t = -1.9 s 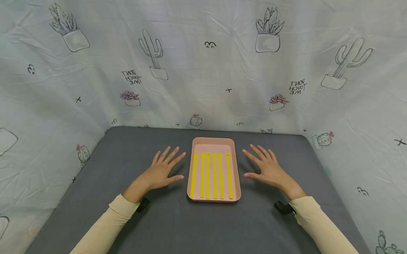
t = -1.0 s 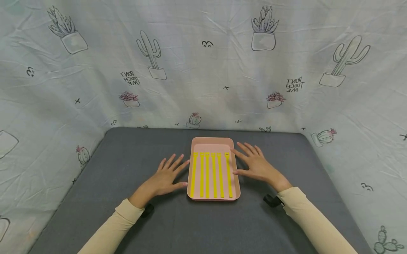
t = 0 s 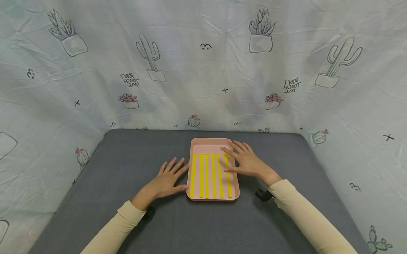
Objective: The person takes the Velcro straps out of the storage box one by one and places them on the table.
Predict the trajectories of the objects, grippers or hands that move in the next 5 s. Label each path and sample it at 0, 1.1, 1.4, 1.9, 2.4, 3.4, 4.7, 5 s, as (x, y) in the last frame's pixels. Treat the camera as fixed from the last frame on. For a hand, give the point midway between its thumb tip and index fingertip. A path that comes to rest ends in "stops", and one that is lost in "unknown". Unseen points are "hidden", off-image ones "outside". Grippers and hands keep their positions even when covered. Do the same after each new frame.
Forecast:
right hand: (222, 159) (204, 150) (198, 150) (192, 152) (191, 154) (190, 155) (191, 160) (191, 159)

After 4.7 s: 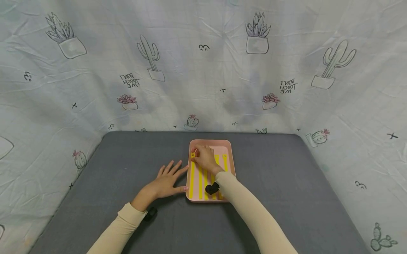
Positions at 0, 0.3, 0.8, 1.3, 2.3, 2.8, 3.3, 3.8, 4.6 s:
yellow Velcro strap: (192, 176) (192, 175) (192, 174) (192, 173) (195, 168) (199, 158) (208, 154) (227, 153) (246, 165)
right hand: (189, 156) (190, 155) (189, 153) (187, 151) (190, 145) (194, 139) (206, 134) (228, 131) (248, 143)

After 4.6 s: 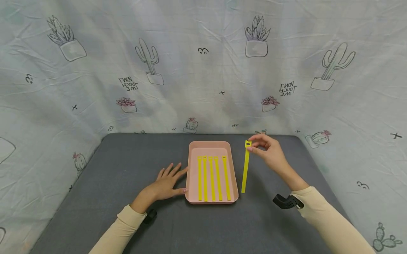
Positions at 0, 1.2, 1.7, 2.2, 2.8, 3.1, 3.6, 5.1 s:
yellow Velcro strap: (245, 167) (247, 171) (243, 170) (239, 180) (250, 188) (250, 186) (251, 185) (253, 175)
right hand: (247, 145) (244, 149) (240, 152) (236, 160) (238, 165) (238, 165) (239, 164) (206, 153)

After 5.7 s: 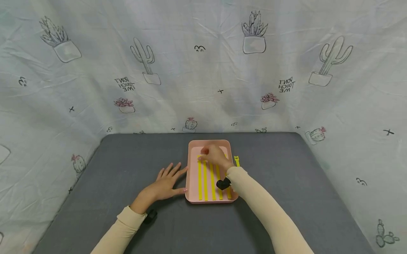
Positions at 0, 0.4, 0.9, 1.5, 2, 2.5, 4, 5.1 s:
yellow Velcro strap: (200, 178) (200, 178) (200, 178) (202, 179) (203, 179) (203, 178) (200, 177) (215, 161)
right hand: (198, 156) (197, 157) (197, 158) (196, 158) (196, 158) (194, 156) (194, 149) (212, 135)

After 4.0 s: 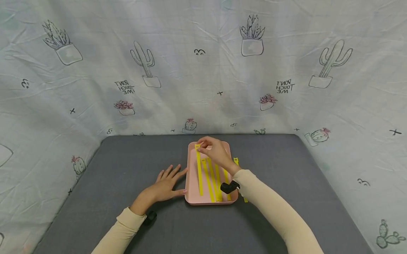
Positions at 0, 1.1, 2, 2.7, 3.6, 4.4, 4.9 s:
yellow Velcro strap: (200, 171) (213, 155) (245, 172) (253, 182) (242, 175) (240, 176) (239, 176)
right hand: (195, 147) (212, 131) (247, 146) (254, 158) (244, 152) (241, 154) (238, 155)

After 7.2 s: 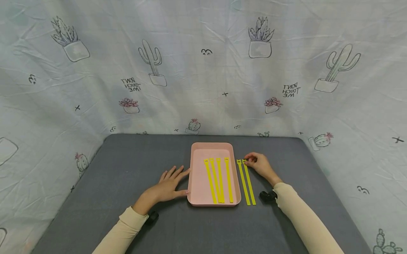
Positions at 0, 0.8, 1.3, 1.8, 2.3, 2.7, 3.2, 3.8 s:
right hand: (243, 162) (243, 148) (229, 146) (218, 150) (211, 153) (206, 157) (202, 162) (202, 163)

